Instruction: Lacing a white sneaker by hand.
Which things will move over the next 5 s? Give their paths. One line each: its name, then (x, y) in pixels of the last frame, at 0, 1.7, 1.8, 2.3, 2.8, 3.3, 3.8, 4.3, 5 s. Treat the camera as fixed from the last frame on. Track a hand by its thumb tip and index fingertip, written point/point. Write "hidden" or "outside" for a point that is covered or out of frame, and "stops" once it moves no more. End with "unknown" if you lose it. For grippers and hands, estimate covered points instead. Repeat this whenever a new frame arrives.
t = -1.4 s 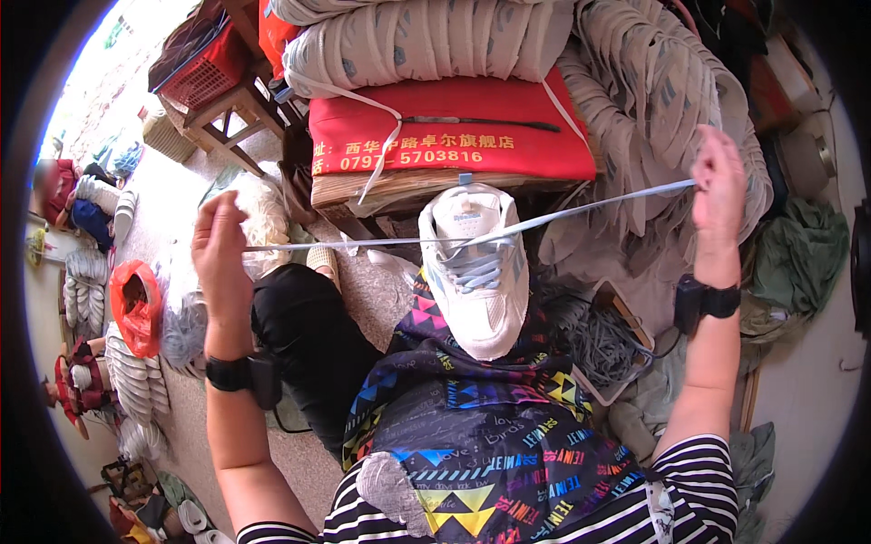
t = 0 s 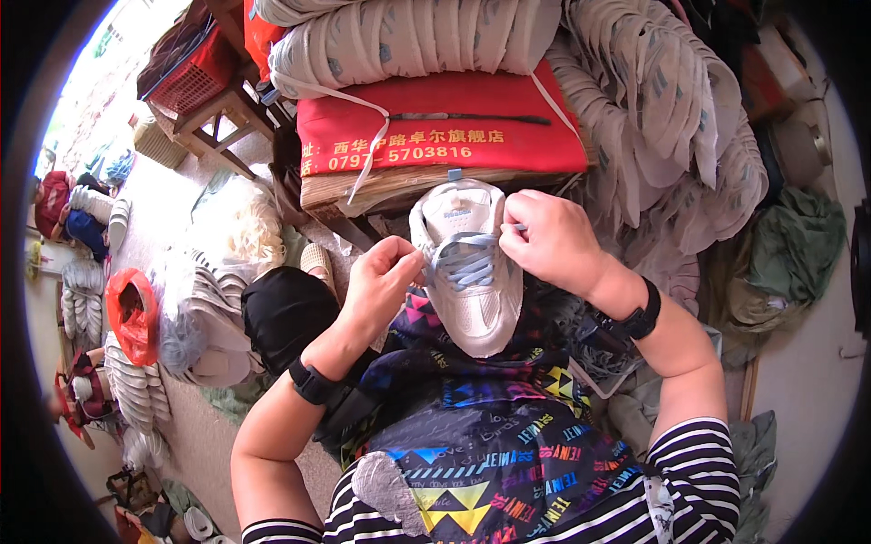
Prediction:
left hand: (422, 253)/(422, 263) (423, 156)/(439, 152) (424, 159)/(439, 152) (311, 201)/(316, 177) (342, 218)/(354, 206) (388, 236)/(397, 222) (410, 245)/(401, 232) (410, 232)/(419, 215) (432, 185)/(431, 183)
right hand: (506, 229)/(517, 227) (480, 152)/(467, 151) (465, 173)/(453, 164) (529, 150)/(522, 152) (515, 219)/(520, 215) (516, 220)/(526, 215) (510, 223)/(512, 215) (511, 228)/(498, 209) (475, 157)/(476, 159)

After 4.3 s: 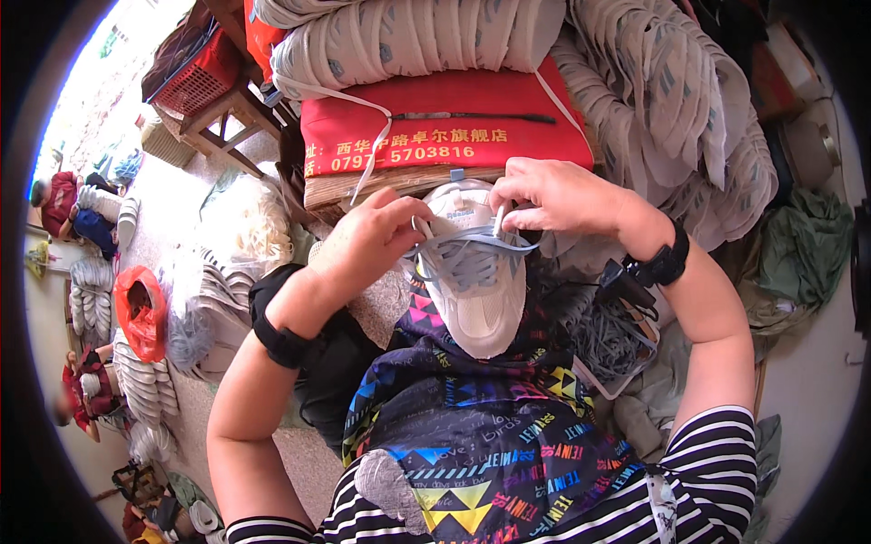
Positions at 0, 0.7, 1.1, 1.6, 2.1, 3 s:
left hand: (412, 232)/(421, 215) (433, 185)/(433, 183) (448, 290)/(435, 263) (433, 297)/(418, 275) (381, 257)/(361, 215) (357, 277)/(358, 273)
right hand: (513, 228)/(501, 209) (476, 157)/(477, 159) (500, 256)/(513, 235) (501, 270)/(519, 243) (521, 216)/(532, 206) (470, 236)/(490, 185)

